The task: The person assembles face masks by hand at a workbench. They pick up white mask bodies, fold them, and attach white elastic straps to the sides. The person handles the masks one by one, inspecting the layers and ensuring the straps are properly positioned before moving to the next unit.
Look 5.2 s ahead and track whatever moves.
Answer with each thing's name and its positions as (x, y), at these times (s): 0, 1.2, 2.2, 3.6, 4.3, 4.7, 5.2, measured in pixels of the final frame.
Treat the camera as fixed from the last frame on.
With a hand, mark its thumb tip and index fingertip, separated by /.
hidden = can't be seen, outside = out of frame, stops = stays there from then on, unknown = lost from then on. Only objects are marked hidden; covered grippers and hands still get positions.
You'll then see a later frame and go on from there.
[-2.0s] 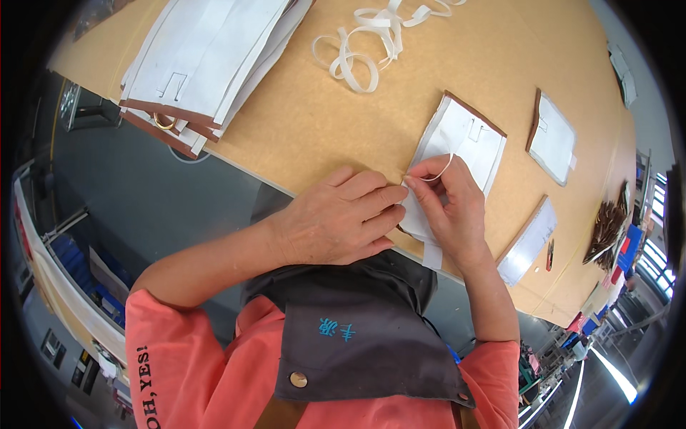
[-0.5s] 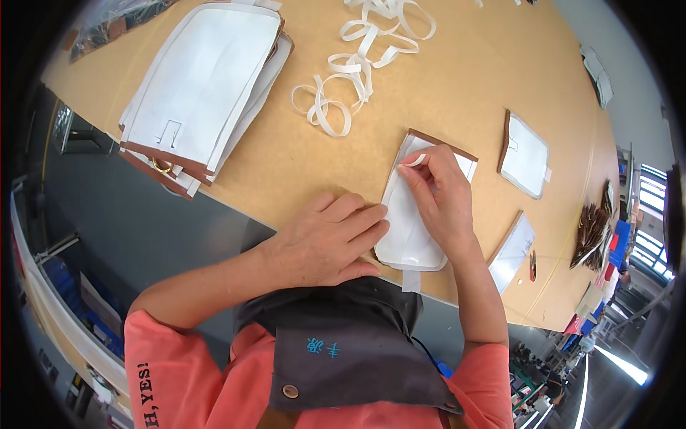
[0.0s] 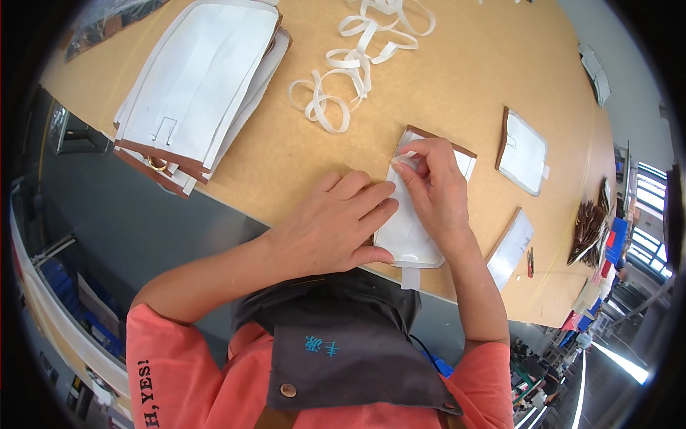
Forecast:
brown leather panel with white lining and brass ring: (420, 202) (417, 201) (421, 199) (425, 204) (480, 239) (522, 211) (474, 170)
left hand: (382, 258)/(394, 206) (382, 259)/(391, 206) (386, 223)/(400, 178) (347, 204)/(378, 192) (460, 234)/(496, 208) (508, 188)/(500, 183) (443, 133)/(461, 134)
right hand: (400, 165)/(408, 159) (412, 139)/(417, 137) (414, 142)/(419, 137) (425, 258)/(440, 223) (502, 279)/(503, 271) (587, 241)/(573, 200) (493, 213)/(477, 186)

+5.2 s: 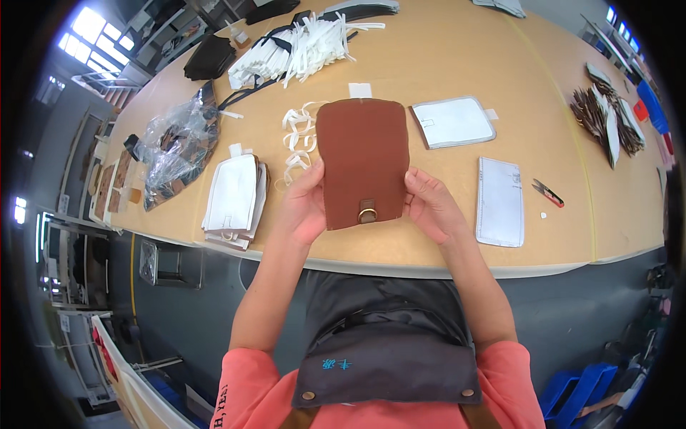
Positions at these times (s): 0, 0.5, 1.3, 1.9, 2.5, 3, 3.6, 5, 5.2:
brown leather panel with white lining and brass ring: (363, 162) (356, 191) (389, 222) (399, 232) (339, 168) (315, 159) (355, 180) (383, 229) (382, 231)
left hand: (318, 160)/(340, 153) (304, 193)/(324, 182) (331, 221)/(346, 204) (355, 239)/(367, 222) (287, 171)/(301, 152) (253, 177)/(262, 155) (308, 209)/(326, 194) (349, 250)/(351, 236) (346, 250)/(351, 236)
right hand: (408, 174)/(391, 169) (421, 200)/(391, 199) (431, 215)/(426, 207) (437, 211)/(431, 202) outside (397, 229)/(392, 202) (399, 195)/(392, 182) (406, 245)/(398, 226) (405, 246)/(398, 225)

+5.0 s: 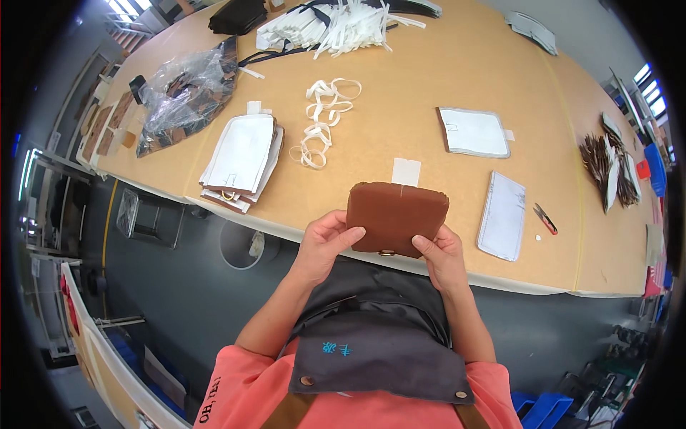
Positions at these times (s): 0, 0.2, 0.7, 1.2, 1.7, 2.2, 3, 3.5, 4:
brown leather panel with white lining and brass ring: (396, 218) (396, 220) (378, 183) (370, 185) (380, 198) (390, 213) (383, 170) (241, 95) (232, 153)
left hand: (359, 232)/(364, 219) (357, 232)/(363, 218) (340, 190)/(347, 177) (329, 186)/(342, 176) (331, 198)/(345, 191) (340, 226)/(343, 211) (281, 224)/(282, 205) (221, 223)/(225, 211) (233, 160)/(225, 143)
right hand: (415, 238)/(410, 218) (415, 239)/(410, 217) (451, 172)/(403, 173) (433, 168)/(392, 177) (406, 208)/(396, 191) (412, 226)/(402, 209) (391, 165)/(382, 161) (251, 93)/(256, 82) (248, 184)/(246, 170)

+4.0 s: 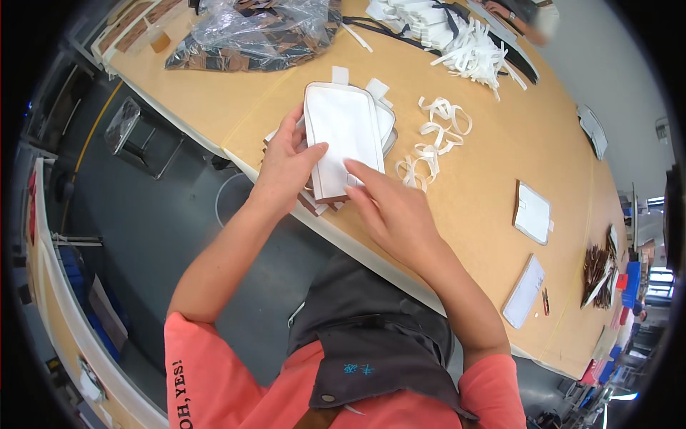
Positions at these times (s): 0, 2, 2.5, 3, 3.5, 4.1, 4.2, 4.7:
white tape strip: hidden hidden (478, 138) (531, 197) (542, 217) (512, 219) (508, 227) (489, 257)
left hand: (328, 141)/(313, 109) (298, 390)/(498, 276) (446, 182)/(452, 164) (428, 152)/(434, 146) (470, 214)/(492, 176) (465, 173)/(464, 169) (454, 170)/(456, 166) (460, 196)/(464, 194)
right hand: (355, 191)/(353, 168) (457, 176)/(461, 156) (497, 128)/(495, 125) (598, 174)/(596, 166) (589, 200)/(587, 191) (581, 266)/(581, 259) (564, 277)/(563, 271) (530, 315)/(531, 309)

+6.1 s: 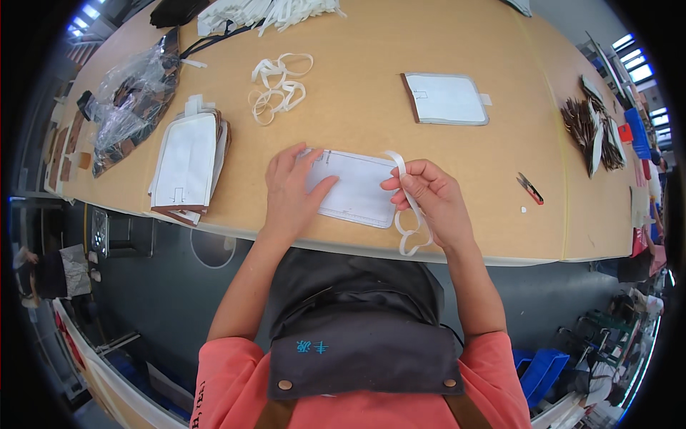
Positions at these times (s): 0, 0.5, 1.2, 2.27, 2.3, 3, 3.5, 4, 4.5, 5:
white tape strip: (414, 209) (390, 189) (398, 170) (354, 172) (355, 173) (427, 185) (362, 156) (405, 137) stops
left hand: (333, 180)/(321, 153) (372, 176)/(373, 167) (287, 129)/(291, 126) (369, 181)/(364, 172) (370, 184)/(364, 173) (339, 198)/(333, 169) (333, 206)/(331, 187) (323, 192)/(319, 171) (323, 192)/(315, 163) (320, 189)/(318, 154)
right hand: (405, 175)/(394, 173) (396, 195)/(386, 192) (483, 205)/(472, 216) (399, 185)/(402, 167) (383, 182)/(385, 166) (374, 206)/(373, 182) (376, 162)/(372, 154) (362, 167)/(341, 158) stops

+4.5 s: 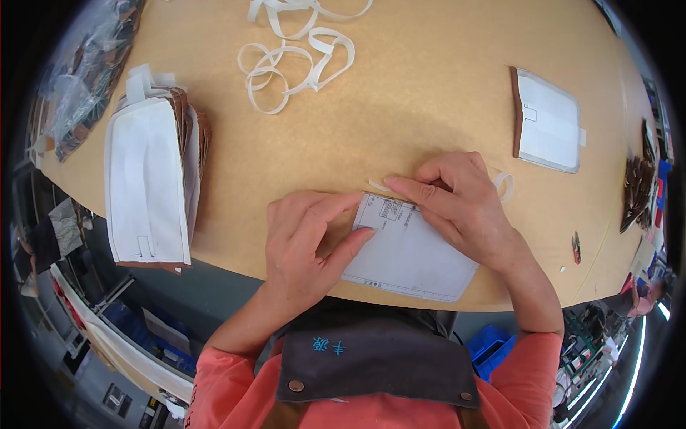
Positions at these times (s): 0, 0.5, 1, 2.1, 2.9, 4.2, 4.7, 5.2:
white tape strip: (501, 184) (501, 183) (502, 182) (503, 189) (515, 197) (476, 213) (479, 210) (478, 206)
left hand: (361, 232)/(357, 197) (357, 229)/(362, 178) (356, 227)/(367, 182) (357, 221)/(361, 191) (359, 272)/(384, 184) (350, 272)/(380, 195) (349, 273)/(380, 192) (353, 273)/(373, 196)
right hand: (425, 205)/(394, 183) (424, 207)/(393, 192) (425, 208)/(393, 193) (422, 200)/(402, 195) (421, 196)/(406, 195) (497, 221)/(499, 218) stops

